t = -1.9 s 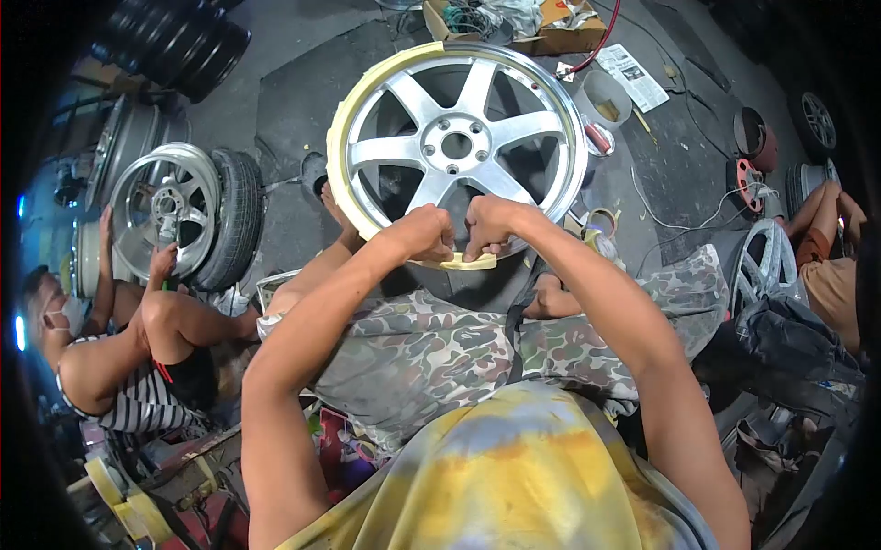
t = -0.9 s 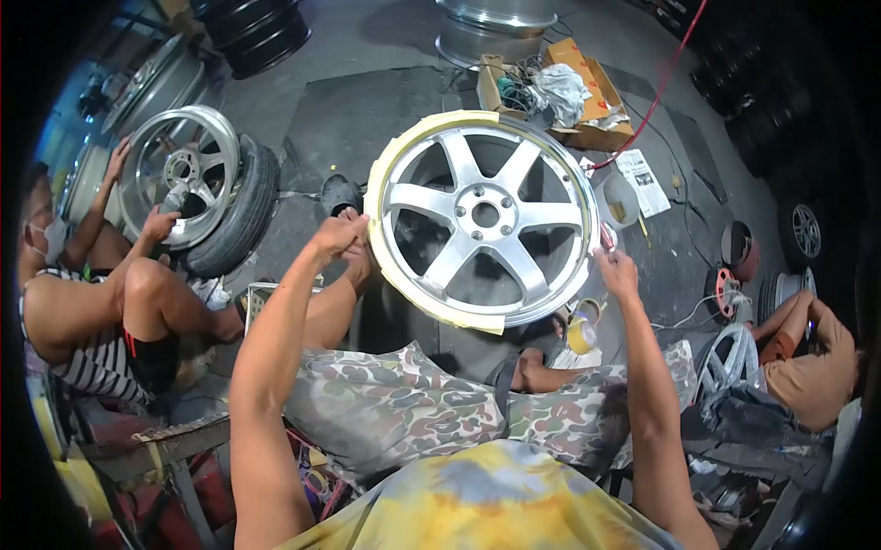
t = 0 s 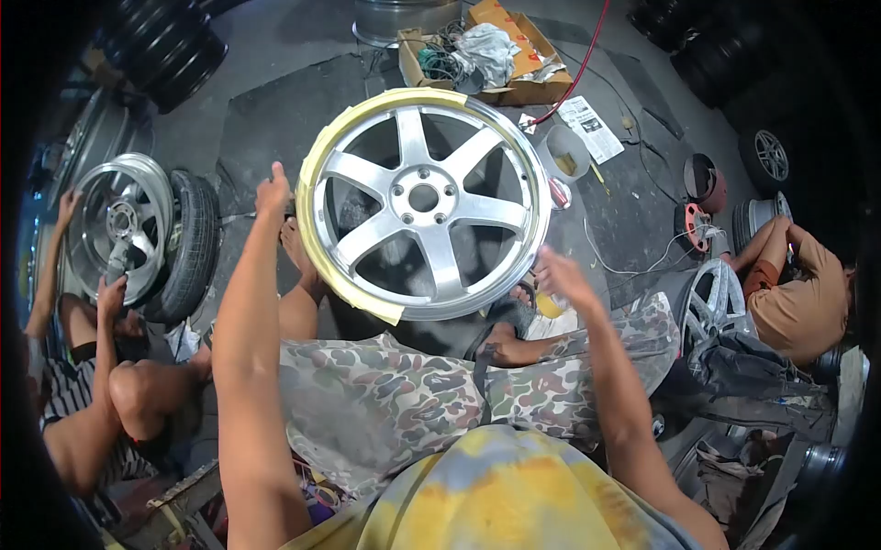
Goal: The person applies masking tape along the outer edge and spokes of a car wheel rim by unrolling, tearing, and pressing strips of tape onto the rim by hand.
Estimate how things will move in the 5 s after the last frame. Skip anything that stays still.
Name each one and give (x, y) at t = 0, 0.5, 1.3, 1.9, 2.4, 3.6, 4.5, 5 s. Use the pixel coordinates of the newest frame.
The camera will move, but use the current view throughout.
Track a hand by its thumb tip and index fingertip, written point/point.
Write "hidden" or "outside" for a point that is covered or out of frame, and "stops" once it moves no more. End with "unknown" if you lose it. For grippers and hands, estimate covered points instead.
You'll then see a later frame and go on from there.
yellow masking tape roll: (551, 302) (546, 297) (507, 317) (481, 363) (486, 363) (537, 294) stops
strip of yellow masking tape: hidden hidden hidden (473, 302) (474, 284) (428, 193) (427, 329) (422, 321)
left hand: (278, 161)/(277, 184) (300, 106)/(298, 121) (505, 310)/(491, 281) (475, 283)/(462, 279) (475, 304)/(462, 255) (405, 185)/(405, 174) (406, 327)/(399, 307) (398, 320)/(393, 314)
right hand: (542, 244)/(539, 268) (546, 300)/(553, 292) (517, 347)/(526, 335) (485, 353)/(481, 341) (478, 338)/(479, 348) (530, 298)/(540, 293) (454, 355)/(446, 319) (453, 335)/(441, 320)

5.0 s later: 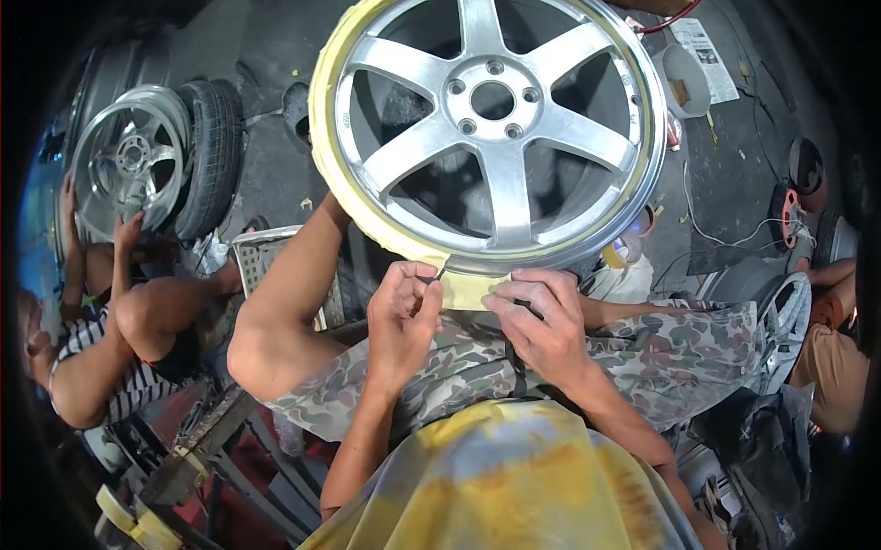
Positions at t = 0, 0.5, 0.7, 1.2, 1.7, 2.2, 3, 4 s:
strip of yellow masking tape: (471, 290) (469, 256) (467, 256) (471, 262) (475, 269) (435, 274) (476, 277) (480, 279)
left hand: (440, 282)/(434, 271) (441, 257)/(432, 244) (439, 256)/(431, 243) (438, 253)/(427, 240) (441, 254)/(424, 248) (409, 254)/(404, 253) (453, 255)/(453, 241) (455, 265)/(437, 235)
right hand: (508, 314)/(496, 298) (508, 286)/(498, 261) (507, 287)/(496, 261) (469, 282)/(462, 249) (537, 271)/(541, 254) (477, 254)/(480, 244) (516, 262)/(528, 243) (477, 267)/(504, 247)

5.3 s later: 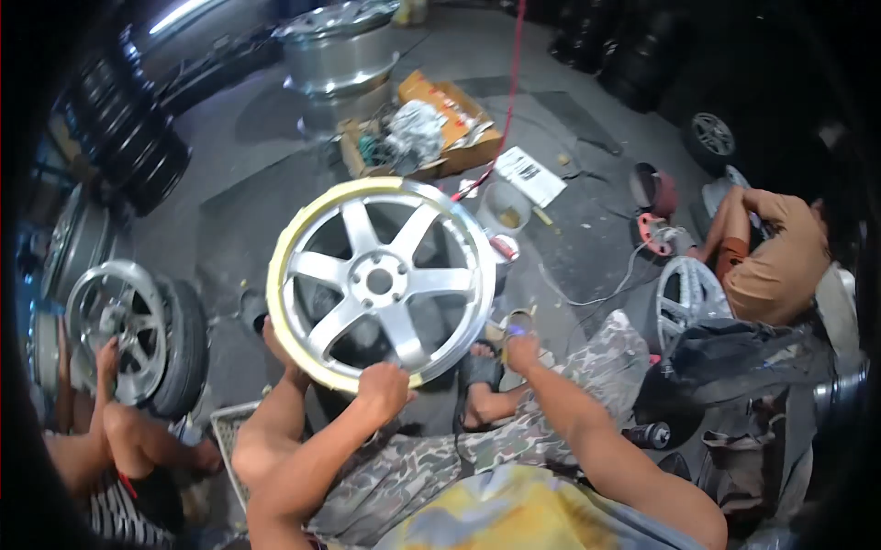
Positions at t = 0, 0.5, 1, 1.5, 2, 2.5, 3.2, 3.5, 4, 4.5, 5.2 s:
silver six-spoke wheel rim with taped edge: (379, 282) (379, 282) (379, 282) (379, 282) (379, 282) (379, 282) (379, 282) (379, 282) (379, 282) (383, 280) (385, 305)
yellow masking tape roll: (511, 351) (512, 354) (506, 390) (477, 422) (452, 464) (444, 482) (476, 403) (497, 350) (520, 349) (521, 355) hidden
strip of yellow masking tape: hidden hidden hidden hidden hidden (413, 392) (445, 344) (444, 344) (399, 306) (249, 297) (250, 275)
left hand: (417, 395)/(392, 388) (428, 370)/(397, 366) (437, 359)/(413, 360) (448, 396)/(429, 365) (430, 409)/(429, 399) (400, 372)/(389, 359) (445, 366)/(420, 323) (449, 371)/(421, 328) (377, 292)/(375, 291) (241, 312)/(240, 310) (242, 282)/(245, 284)
right hand: (513, 350)/(514, 347) (497, 358)/(504, 352) (486, 393)/(497, 386) (476, 425)/(483, 414) (463, 450)/(465, 438) (438, 437)/(435, 424) (462, 386)/(473, 392) (499, 355)/(512, 352) (515, 338)/(527, 338) (479, 253)/(488, 239) (481, 342)/(490, 356)

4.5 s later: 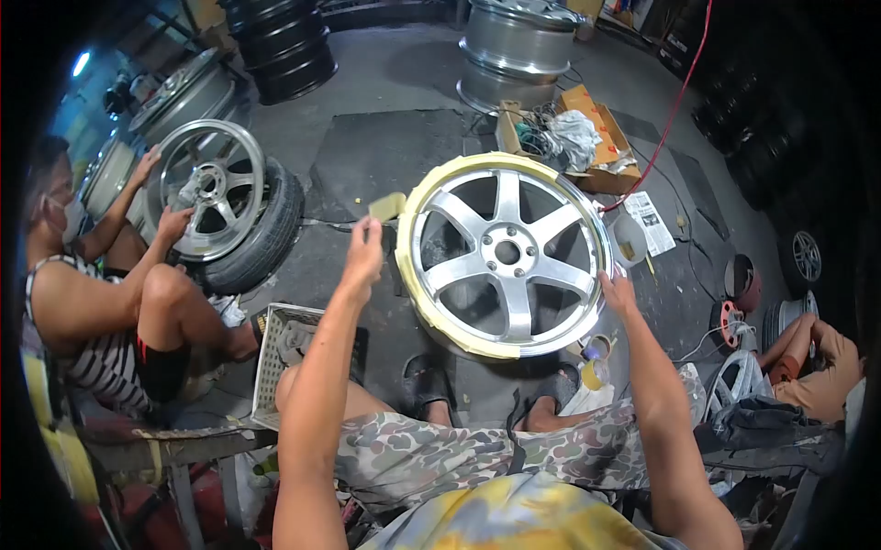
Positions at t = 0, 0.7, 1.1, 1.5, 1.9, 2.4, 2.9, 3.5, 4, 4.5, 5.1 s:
silver six-spoke wheel rim with taped edge: (507, 253) (504, 275) stops
strip of yellow masking tape: (387, 208) (388, 191) (433, 218) (480, 368) (483, 352) (472, 343) (452, 330) (468, 351) (459, 369) stops
left hand: (376, 217)/(367, 216) (380, 192)/(376, 198) (406, 212)/(405, 215) (456, 374)/(453, 370) (451, 361)/(444, 335) (444, 352)/(438, 327) (441, 351)/(431, 327) (433, 347)/(428, 358) (439, 355)/(435, 371) (433, 349)/(429, 369) (445, 358)/(446, 365)
right hand: (599, 267)/(608, 259) (574, 345)/(572, 363) (543, 349)/(553, 337) (498, 399)/(492, 381) (501, 387)/(498, 371) (487, 380)/(487, 367) (459, 375)/(458, 350) (497, 367)/(499, 357) (476, 368)/(483, 364) (440, 342)/(451, 342) (471, 378)/(485, 371)

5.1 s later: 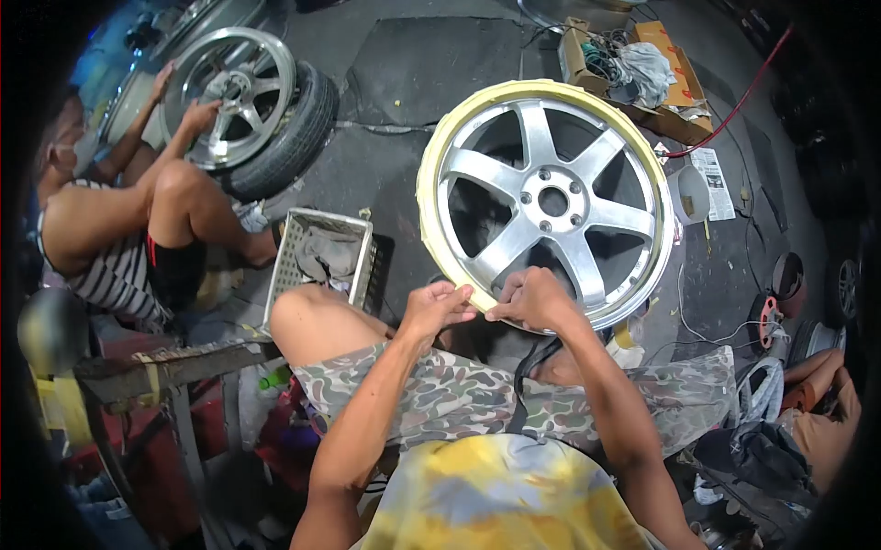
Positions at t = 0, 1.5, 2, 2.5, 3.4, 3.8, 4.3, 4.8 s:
yellow masking tape roll: hidden (621, 327) (662, 315) (623, 311) (558, 367) (563, 374) (557, 335) (580, 325)
strip of yellow masking tape: (480, 300) (466, 268) stops
left hand: (467, 284)/(468, 292) (434, 220)/(446, 225) (511, 231)/(515, 238) (621, 283)/(616, 255) (571, 273)/(560, 270) (573, 291)/(567, 268) (559, 318)/(562, 258) (559, 318)/(562, 257)
right hand: (492, 313)/(510, 306) (621, 326)/(630, 321) (660, 322)/(667, 323) (627, 351)/(636, 343) (553, 362)/(548, 349) (552, 350)/(546, 361) (542, 323)/(549, 332) (565, 332)/(583, 326)

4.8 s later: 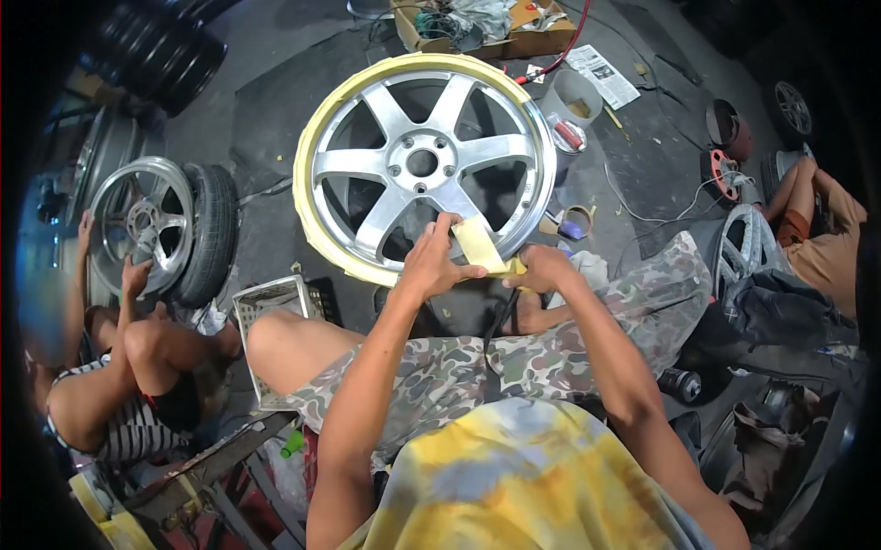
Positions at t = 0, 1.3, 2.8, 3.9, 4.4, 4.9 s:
yellow masking tape roll: (519, 269) (571, 250) stops
strip of yellow masking tape: (478, 245) (420, 287) (409, 274) (414, 281) (409, 282) (426, 282)
left hand: (483, 275)/(458, 219) (394, 285)/(392, 276) (388, 278)/(372, 270) (364, 277)/(357, 276) (373, 268)/(370, 268) (403, 277)/(406, 270)
right hand: (505, 283)/(523, 269) (533, 241)/(539, 221) (438, 290)/(430, 275) (401, 265)/(408, 262) (407, 284)/(432, 263) (448, 276)/(464, 259)

